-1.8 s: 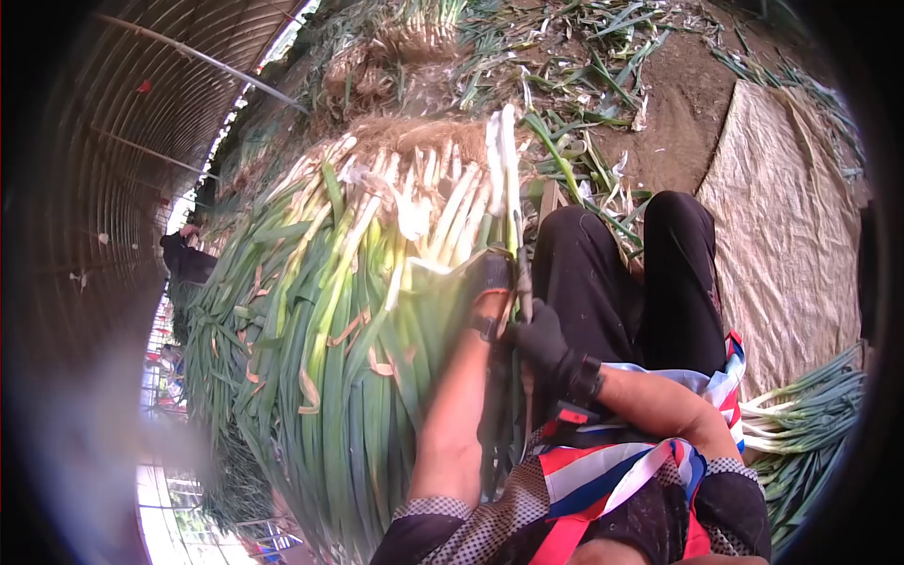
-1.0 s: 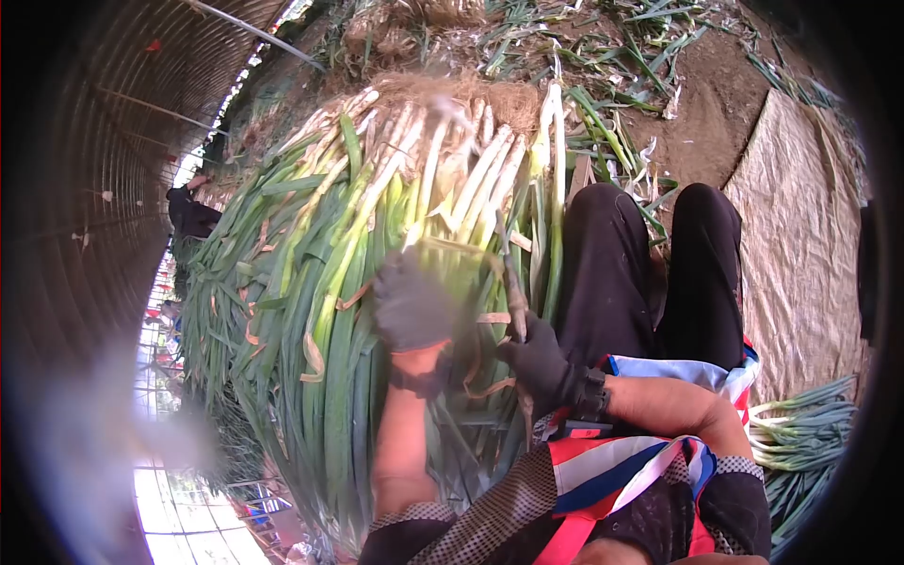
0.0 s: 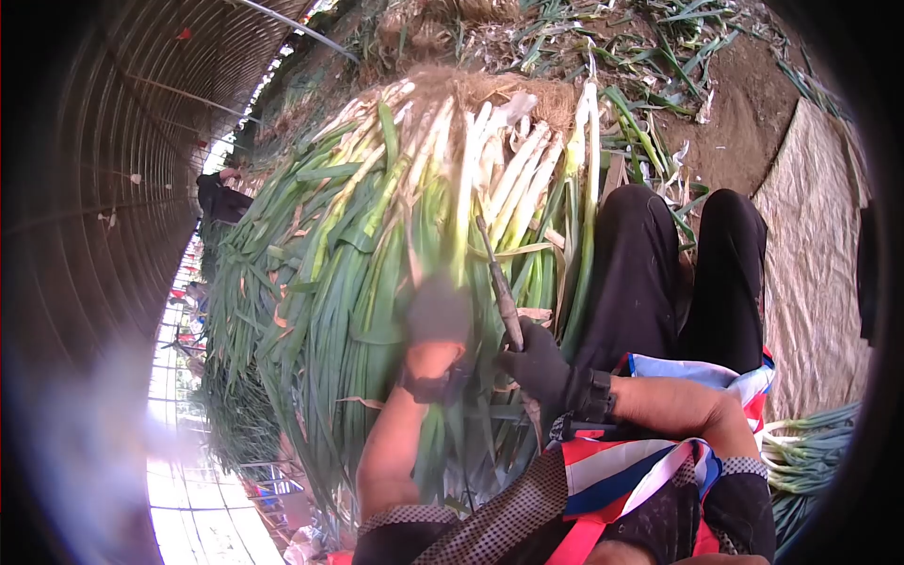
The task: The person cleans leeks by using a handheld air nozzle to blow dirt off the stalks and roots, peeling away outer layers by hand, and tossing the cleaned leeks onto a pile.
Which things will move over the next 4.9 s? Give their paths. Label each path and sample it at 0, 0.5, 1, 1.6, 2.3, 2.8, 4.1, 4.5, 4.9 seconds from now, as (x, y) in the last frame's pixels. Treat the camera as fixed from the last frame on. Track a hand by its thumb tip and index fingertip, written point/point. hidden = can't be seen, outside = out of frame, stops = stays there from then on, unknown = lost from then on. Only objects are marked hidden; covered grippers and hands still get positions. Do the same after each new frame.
air nozzle with hose: (506, 304) (488, 293) (458, 170) (478, 239) (480, 256) (508, 259) (525, 294) (522, 290) (543, 290)
leek: (460, 233) (441, 214) (435, 199) (434, 270) (446, 307) (480, 320) (550, 210) (550, 210) hidden
torn green leek leaf: hidden hidden hidden hidden hidden hidden hidden (411, 312) (357, 57)
left hand: (463, 288)/(448, 274) (447, 265)/(436, 261) (447, 284)/(427, 276) (440, 334)/(430, 335) (455, 380)/(445, 381) (479, 397)/(462, 389) (489, 297)/(472, 282) (447, 360)/(440, 343) (360, 119)/(352, 113)
right hand: (497, 368)/(503, 349) (486, 339)/(487, 320) (455, 212)/(460, 211) (470, 286)/(475, 285) (480, 301)/(486, 297) (506, 312)/(510, 306) (508, 354)/(511, 344) (515, 336)/(513, 324) (533, 332)/(537, 317)

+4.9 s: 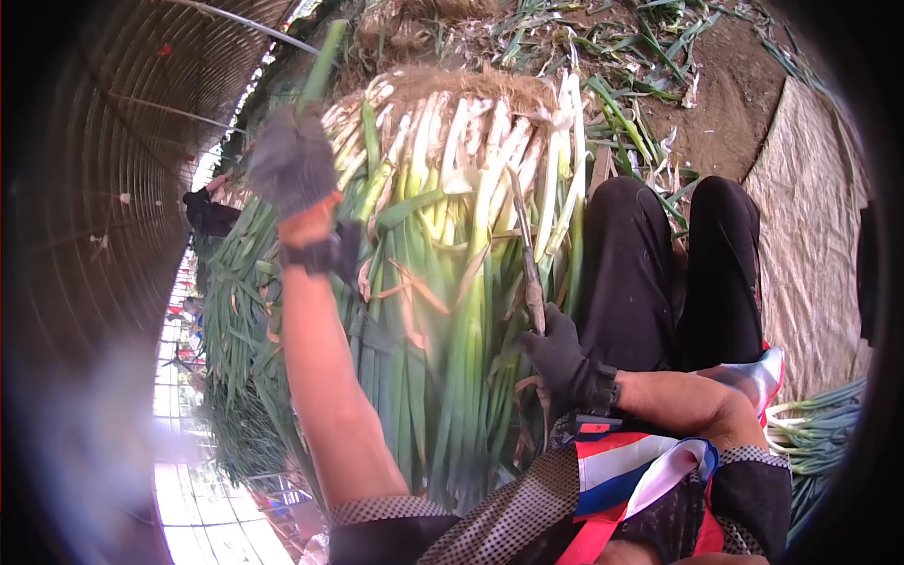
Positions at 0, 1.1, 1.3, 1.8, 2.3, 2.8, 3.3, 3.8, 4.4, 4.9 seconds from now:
air nozzle with hose: (533, 292) (521, 254) (521, 246) (532, 280) (530, 288) (522, 257) (519, 320) (589, 238) (539, 262) (548, 263)
leek: (480, 226) (465, 196) (479, 203) (501, 266) (511, 297) (507, 271) (474, 256) (562, 228) (571, 224) (571, 224)
torn green leek leaf: hidden (413, 213) (413, 213) (413, 213) (413, 213) (413, 213) (413, 213) (413, 213) (403, 205) (377, 1)
left hand: (329, 132)/(322, 126) (460, 222)/(440, 207) (508, 276)/(491, 257) (514, 357)/(513, 353) (526, 392)/(522, 384) (523, 387)/(516, 376) (509, 340)/(495, 323) (561, 318)/(554, 320) (406, 207)/(389, 215) (386, 91)/(362, 94)
right hand: (525, 336)/(529, 320) (515, 302)/(515, 299) (515, 293)/(513, 288) (522, 339)/(523, 325) (516, 338)/(519, 328) (513, 303)/(516, 296) (516, 365)/(514, 359) (567, 283)/(566, 290) (528, 310)/(525, 307) (531, 313)/(530, 304)

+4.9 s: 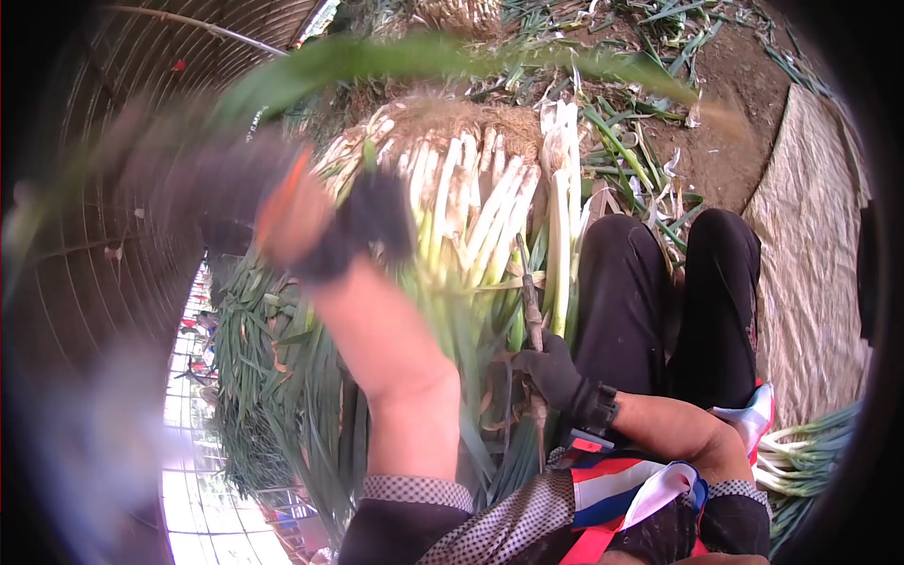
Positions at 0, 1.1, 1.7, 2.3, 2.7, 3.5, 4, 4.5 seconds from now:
air nozzle with hose: (533, 311) (516, 340) (510, 354) (532, 281) (536, 201) (540, 260) (578, 257) (561, 243)
leek: hidden (458, 253) (460, 256) (497, 235) (506, 229) (492, 264) (555, 251) (536, 240)
left hand: (369, 150)/(349, 152) (496, 304)/(476, 278) (486, 307)/(469, 294) (456, 240)/(451, 230) (509, 290)/(490, 260) (498, 307)/(504, 304) (556, 338)/(550, 327) (537, 328)/(539, 311)
right hand: (513, 359)/(514, 349) (504, 394)/(505, 386) (503, 401)/(508, 396) (516, 329)/(518, 328) (516, 250)/(521, 255) (519, 313)/(527, 313) (559, 306)/(559, 309) (545, 265)/(542, 272)

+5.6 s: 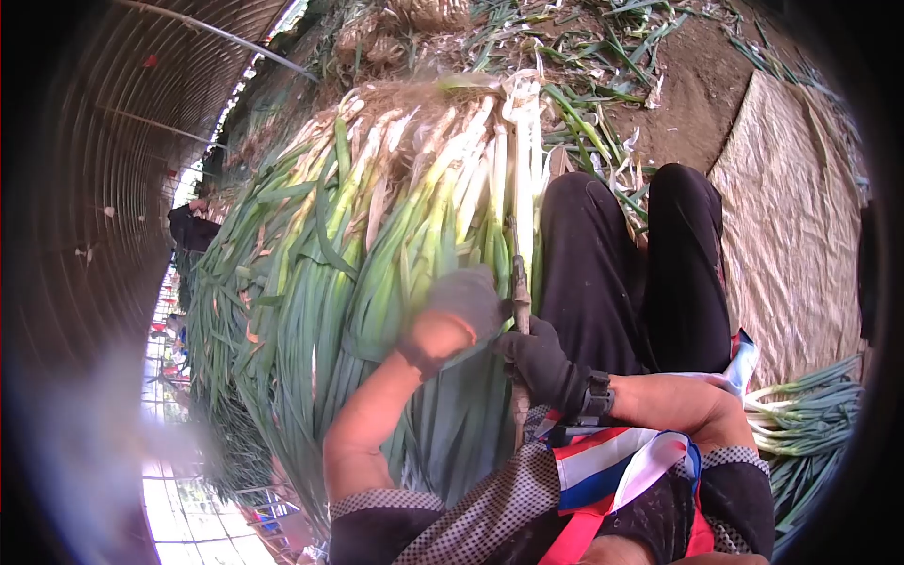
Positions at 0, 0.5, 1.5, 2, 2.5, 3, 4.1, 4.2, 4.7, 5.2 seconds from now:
air nozzle with hose: (520, 294) (500, 307) (544, 217) (534, 207) (509, 206) (535, 125) (534, 195) (501, 224) (475, 281) (490, 279)
leek: (463, 219) (468, 220) (495, 210) (493, 238) (484, 235) (506, 191) (502, 197) stops
leek: hidden hidden hidden hidden hidden hidden hidden hidden (454, 199) (469, 188)
left hand: (499, 298)/(486, 291) (446, 242)/(463, 240) (491, 188)/(481, 190) (507, 272)/(502, 266) (476, 278)/(488, 271) (507, 221)/(494, 214) (495, 264)/(484, 249) (447, 234)/(440, 219) (442, 243)/(417, 229) (456, 220)/(436, 219)
right hand: (498, 339)/(499, 341) (489, 363)/(492, 359) (529, 256)/(526, 270) (516, 256)/(512, 259) (496, 260)/(490, 257) (519, 141)/(512, 143) (507, 235)/(508, 237) (480, 278)/(488, 279) (461, 335)/(458, 341) (474, 340)/(476, 342)

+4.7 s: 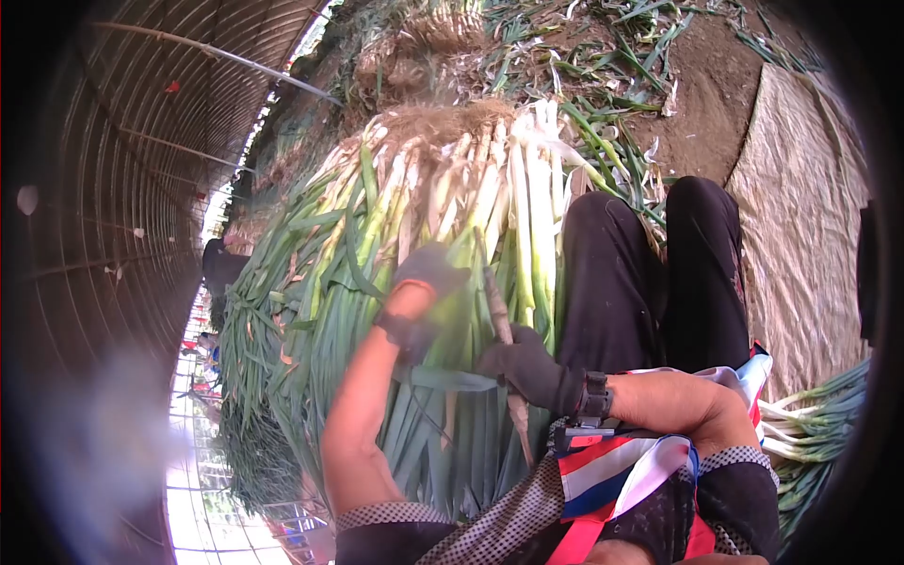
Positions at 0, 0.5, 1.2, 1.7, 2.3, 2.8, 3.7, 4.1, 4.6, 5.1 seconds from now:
air nozzle with hose: (497, 307) (512, 304) (523, 230) (518, 190) (517, 192) (523, 266) (526, 197) (518, 244) (485, 314) (496, 307)
leek: (477, 226) (491, 214) (497, 211) (501, 209) (490, 201) (488, 202) (515, 214) (504, 242) stops
leek: hidden hidden hidden hidden hidden hidden hidden hidden (463, 238) (471, 220)
left hand: (467, 270)/(442, 256) (479, 247)/(461, 245) (506, 264)/(492, 255) (505, 305)/(499, 287) (503, 258)/(501, 249) (502, 247)/(484, 231) (534, 303)/(528, 292) (491, 297)/(494, 281) (457, 271)/(441, 263) (459, 259)/(456, 255)
right hand: (484, 358)/(481, 364) (497, 363)/(500, 365) (512, 275)/(503, 271) (507, 224)/(505, 223) (508, 234)/(503, 236) (510, 327)/(509, 327) (517, 236)/(515, 241) (507, 306)/(495, 302) (487, 378)/(470, 370) (482, 351)/(483, 357)

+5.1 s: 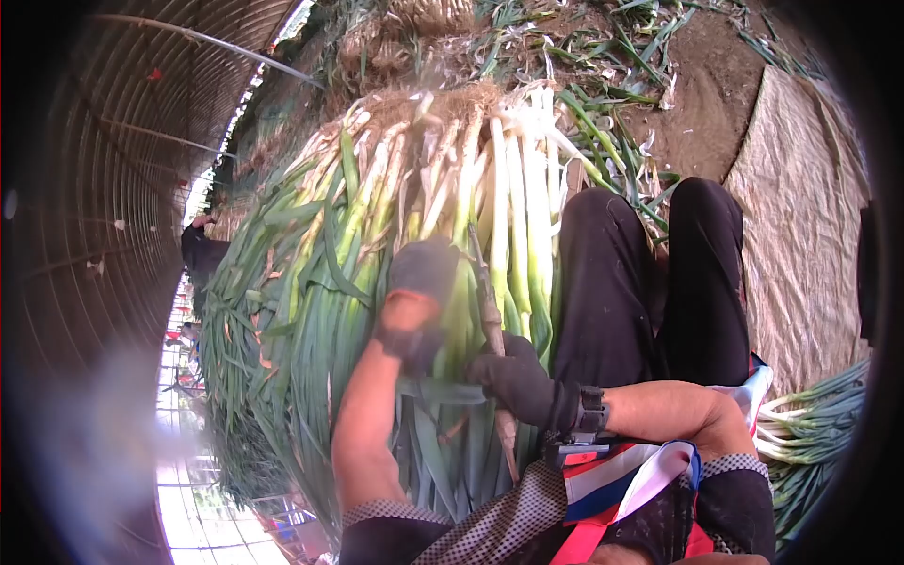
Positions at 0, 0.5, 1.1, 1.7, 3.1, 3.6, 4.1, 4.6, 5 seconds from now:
air nozzle with hose: (490, 318) (483, 304) (501, 258) (493, 173) (522, 179) (457, 332) (446, 349) (466, 334) (469, 275)
leek: (462, 219) (460, 217) (471, 221) (477, 217) (504, 200) (475, 243) stops
leek: hidden hidden hidden hidden hidden (415, 252) (415, 252) (432, 251) (450, 241)
long green leek leaf: hidden hidden (407, 187) (407, 187) (407, 187) (407, 187) (356, 199) (365, 187) (365, 187)
left hand: (448, 261)/(445, 256) (366, 106)/(363, 90) (479, 282)/(460, 270) (482, 287)/(473, 280) (493, 295)/(490, 282) (409, 312)/(394, 307) (354, 271)/(352, 264) (421, 309)/(416, 306) (458, 301)/(454, 290)
right hand: (475, 366)/(475, 371) (473, 358)/(476, 357) (487, 308)/(484, 309) (480, 214)/(475, 215) (497, 218)/(493, 222) (448, 379)/(450, 383) (443, 404)/(447, 404) (454, 391)/(457, 388) (449, 326)/(446, 326)

